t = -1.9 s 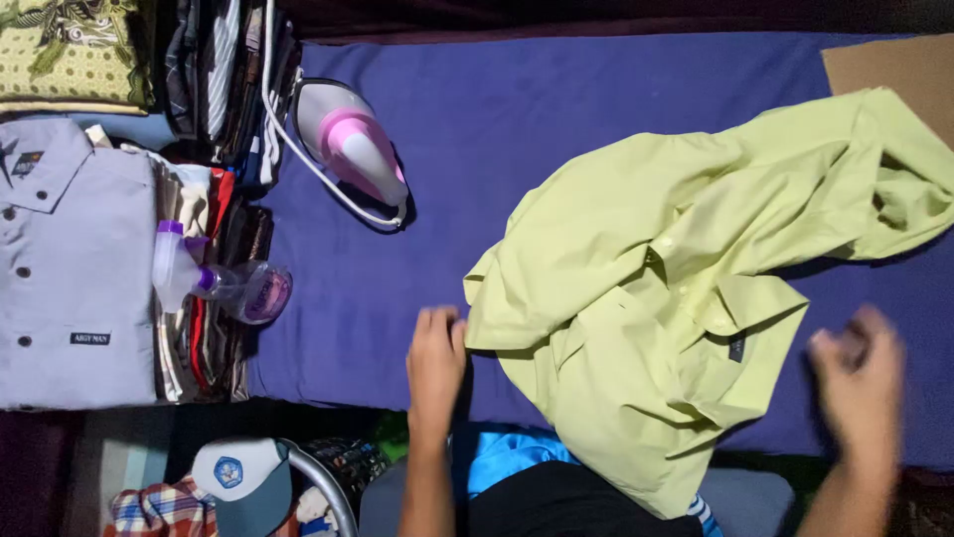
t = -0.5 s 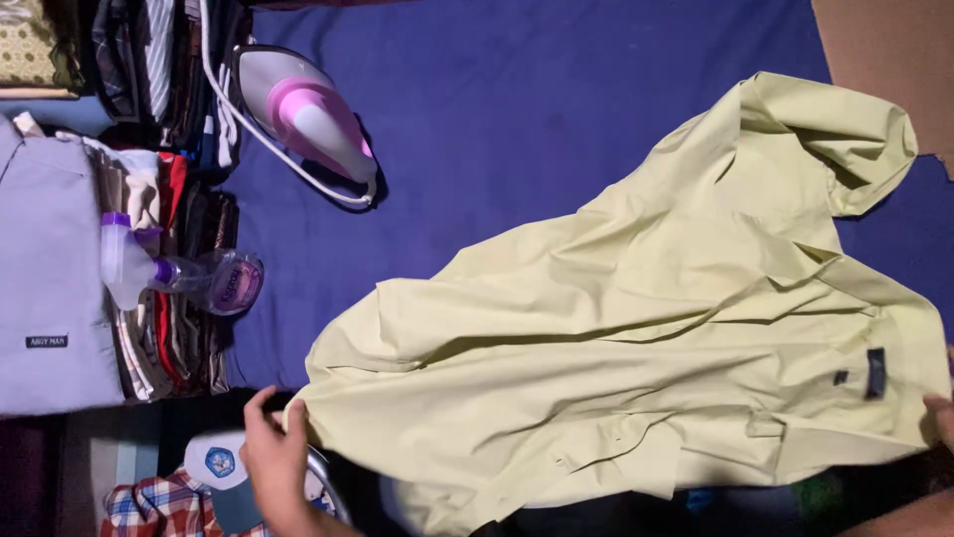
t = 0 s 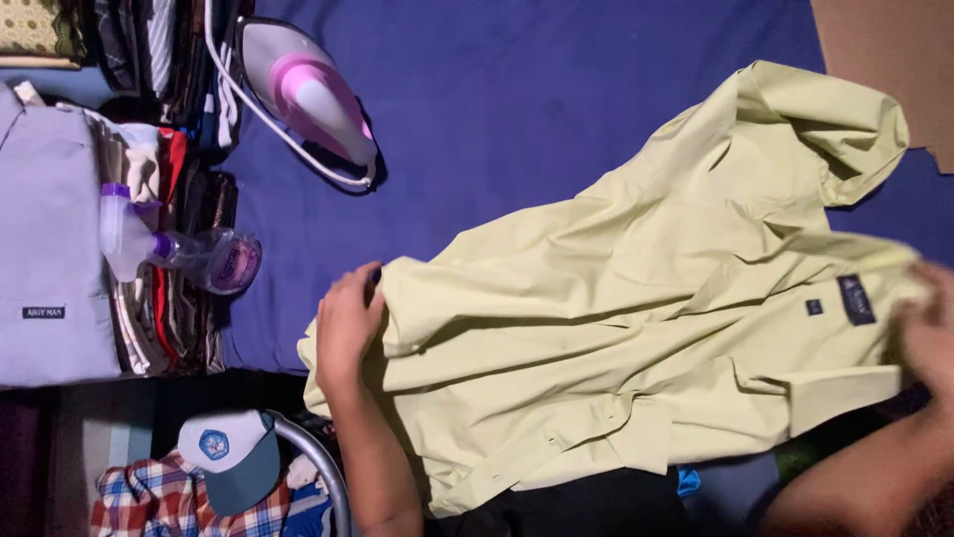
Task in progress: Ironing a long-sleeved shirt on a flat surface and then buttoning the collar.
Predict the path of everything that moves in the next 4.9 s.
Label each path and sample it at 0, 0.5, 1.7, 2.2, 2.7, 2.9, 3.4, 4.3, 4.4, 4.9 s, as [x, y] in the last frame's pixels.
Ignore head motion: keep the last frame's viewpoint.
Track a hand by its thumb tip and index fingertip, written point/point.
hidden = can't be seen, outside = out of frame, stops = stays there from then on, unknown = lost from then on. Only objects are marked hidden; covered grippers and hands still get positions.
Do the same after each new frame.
light green long-sleeved shirt: [626, 306] [641, 310] [616, 301] [605, 289] [596, 289] [600, 301] [602, 297] [605, 312] [604, 311] [592, 303]
left hand: [382, 291]/[376, 265] [360, 327]/[363, 332] [389, 321]/[395, 296] [318, 272]/[291, 237] [320, 253]/[296, 227] [315, 286]/[301, 266] [289, 275]/[280, 262] [309, 292]/[308, 277] [308, 258]/[304, 248] [323, 198]/[322, 200]

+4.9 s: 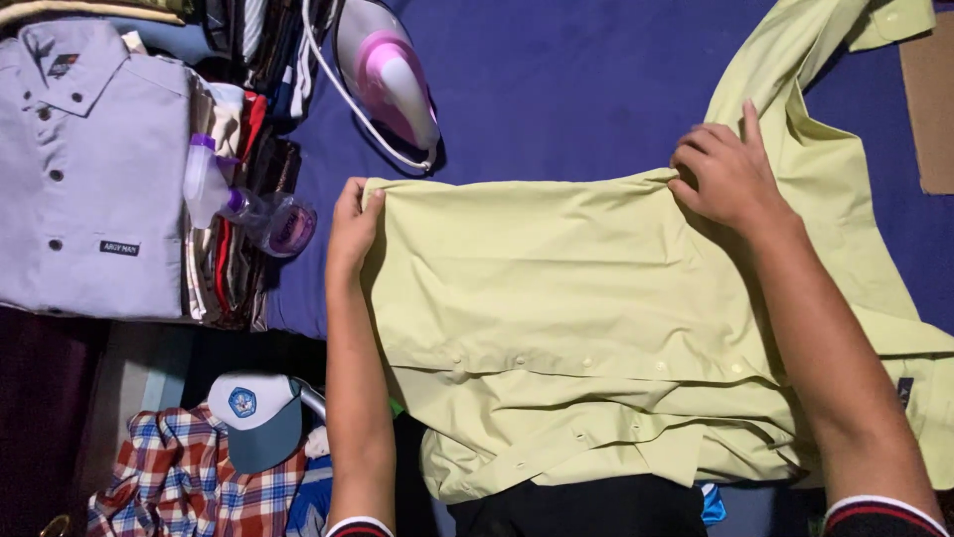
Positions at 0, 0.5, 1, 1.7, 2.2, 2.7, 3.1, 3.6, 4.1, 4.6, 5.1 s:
light green long-sleeved shirt: [634, 321] [626, 317] [632, 318] [637, 317] [638, 329] [642, 336] [622, 320] [625, 309] [610, 309] [616, 312] [627, 314]
pink and white iron: [386, 79] [386, 79] [386, 79] [386, 79] [386, 79] [386, 79] [386, 79] [386, 79] [389, 97] [491, 25] [519, 19]
left hand: [381, 191]/[380, 193] [364, 191]/[359, 169] [371, 208]/[371, 209] [350, 266]/[342, 267] [335, 286]/[326, 287] [362, 212]/[352, 220] [372, 196]/[366, 193] [371, 194]/[364, 190] [371, 188]/[366, 189] [368, 175]/[366, 178] [372, 164]/[370, 166]
right hand: [674, 183]/[678, 166] [668, 155]/[681, 154] [655, 159]/[663, 158] [599, 399]/[588, 376] [600, 419]/[596, 413] [629, 246]/[621, 242] [638, 179]/[648, 174] [599, 169]/[604, 166] [418, 150]/[435, 109] [505, 59]/[530, 26] [616, 106]/[624, 97]

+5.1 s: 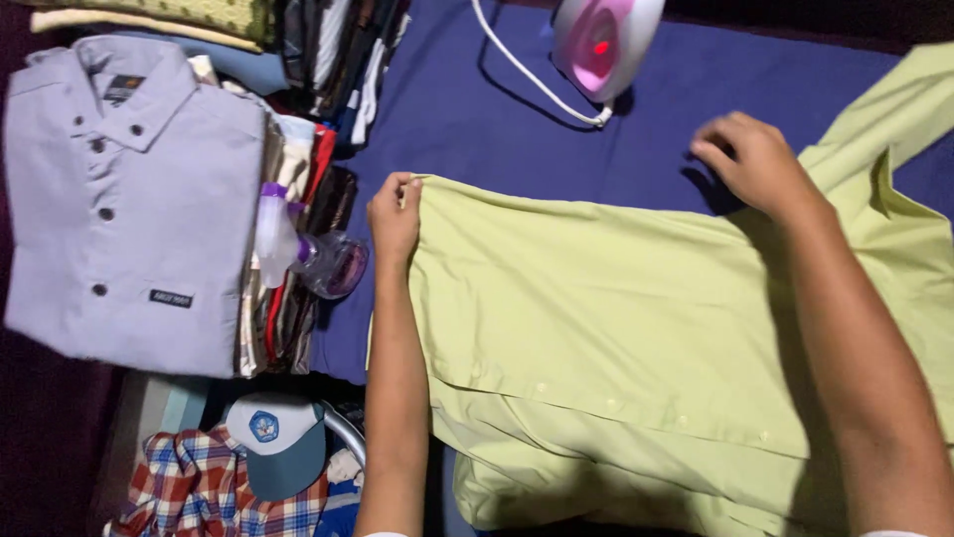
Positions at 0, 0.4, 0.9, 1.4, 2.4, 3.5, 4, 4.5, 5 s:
light green long-sleeved shirt: [678, 365] [679, 372] [696, 374] [698, 363] [701, 377] [684, 364] stops
left hand: [418, 180]/[414, 181] [422, 189]/[421, 184] [426, 194]/[416, 180] [387, 324]/[375, 310] [364, 335]/[356, 319] [431, 174]/[426, 174] stops
right hand: [692, 148]/[699, 137] [749, 213]/[763, 209] [752, 208]/[764, 198] [737, 449]/[729, 400] [738, 446]/[733, 433] [752, 195]/[757, 192] [557, 293]/[561, 234] [739, 302]/[756, 262] [547, 266]/[536, 226]

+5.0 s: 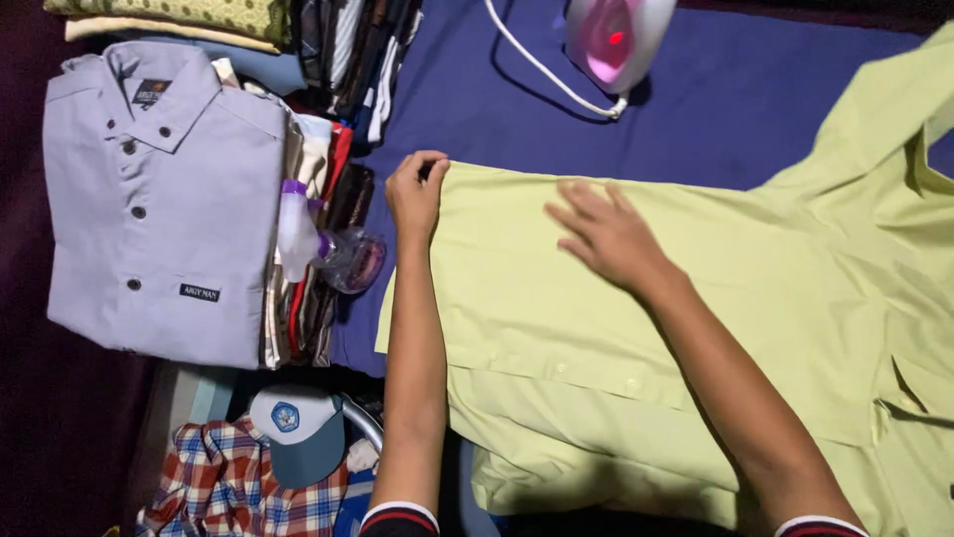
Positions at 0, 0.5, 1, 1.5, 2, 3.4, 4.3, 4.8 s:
pink and white iron: [619, 30] [619, 30] [619, 30] [619, 30] [619, 30] [574, 221] [524, 216] [529, 217]
left hand: [443, 160]/[438, 157] [448, 162]/[439, 156] [444, 161]/[438, 159] [437, 155]/[430, 160] [438, 156]/[433, 164] [444, 160]/[438, 163] [433, 230]/[411, 207] [436, 306]/[419, 281]
right hand: [556, 251]/[545, 210] [490, 233]/[480, 192] [568, 207]/[566, 168] [664, 177]/[672, 177] [675, 113]/[704, 80] [540, 203]/[532, 170] [480, 203]/[475, 178] [472, 199]/[473, 175]

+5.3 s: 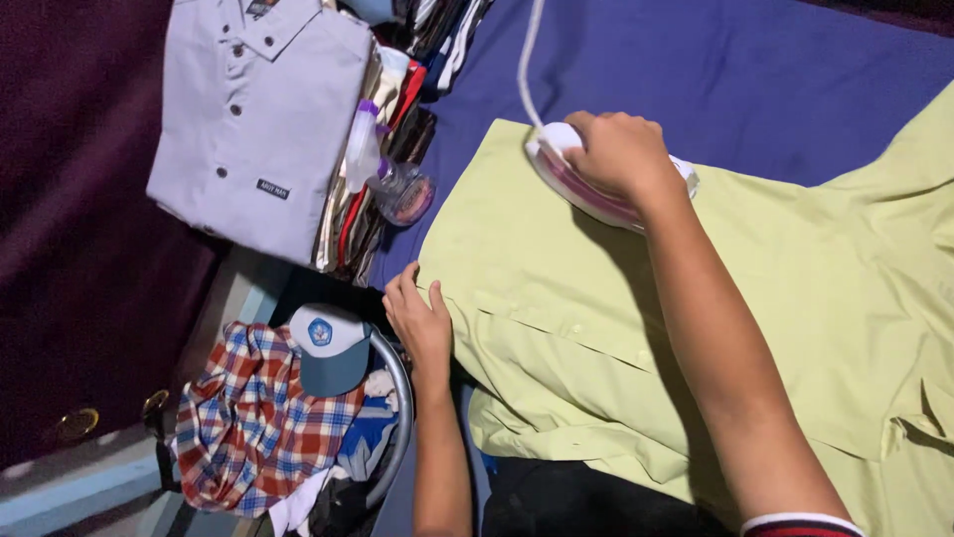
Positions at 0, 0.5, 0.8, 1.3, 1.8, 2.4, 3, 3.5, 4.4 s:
pink and white iron: [611, 179] [621, 210] [638, 205] [588, 245] [548, 207] [521, 269] [501, 266] [506, 257] [533, 247]
left hand: [438, 282]/[414, 261] [419, 290]/[411, 292] [405, 287]/[392, 280] [403, 283]/[396, 290] [402, 276]/[389, 282] [411, 282]/[401, 286] [406, 281]/[398, 286] stops
right hand: [567, 154]/[568, 126] [605, 202]/[578, 161] [627, 185]/[609, 146] [574, 238]/[545, 214] [516, 190]/[509, 164] [497, 271]/[464, 245] [464, 264]/[446, 239] [470, 258]/[444, 237] [508, 284]/[477, 268]

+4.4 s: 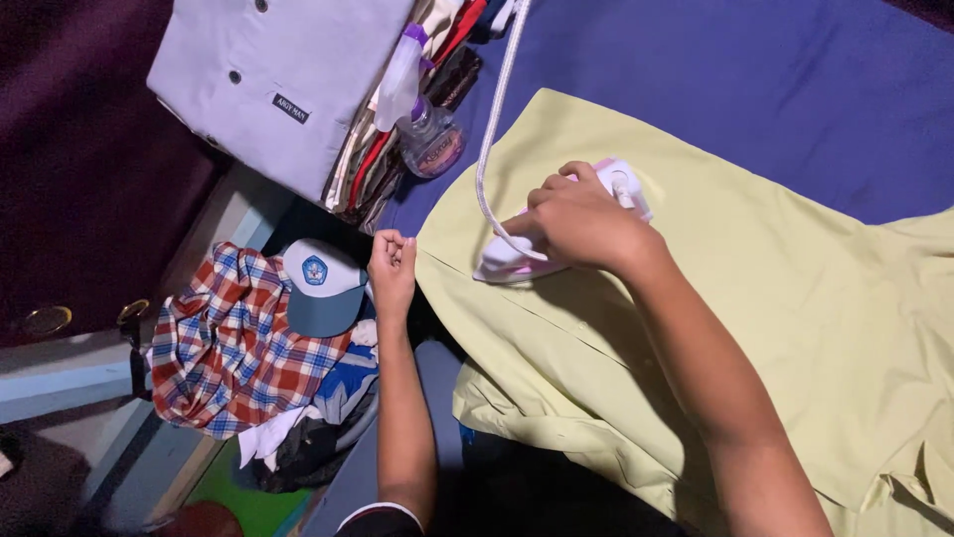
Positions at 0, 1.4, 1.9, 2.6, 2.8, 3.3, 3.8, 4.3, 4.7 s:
pink and white iron: [569, 227] [541, 196] [599, 226] [576, 155] [609, 140] [686, 214] [657, 289] [643, 279] [631, 271]
left hand: [413, 238]/[405, 243] [428, 192]/[423, 196] [433, 192]/[430, 196] [440, 186]/[436, 187] [482, 182]/[476, 172] [526, 196]/[509, 149] [526, 195]/[510, 151] [520, 192]/[510, 153] [504, 180]/[508, 151]
right hand: [537, 262]/[506, 239] [503, 183]/[482, 160] [566, 239]/[542, 211] [529, 127]/[524, 100] [560, 113]/[562, 82] [649, 197]/[650, 160] [624, 286]/[598, 251] [601, 277]/[590, 241] [586, 268]/[582, 231]

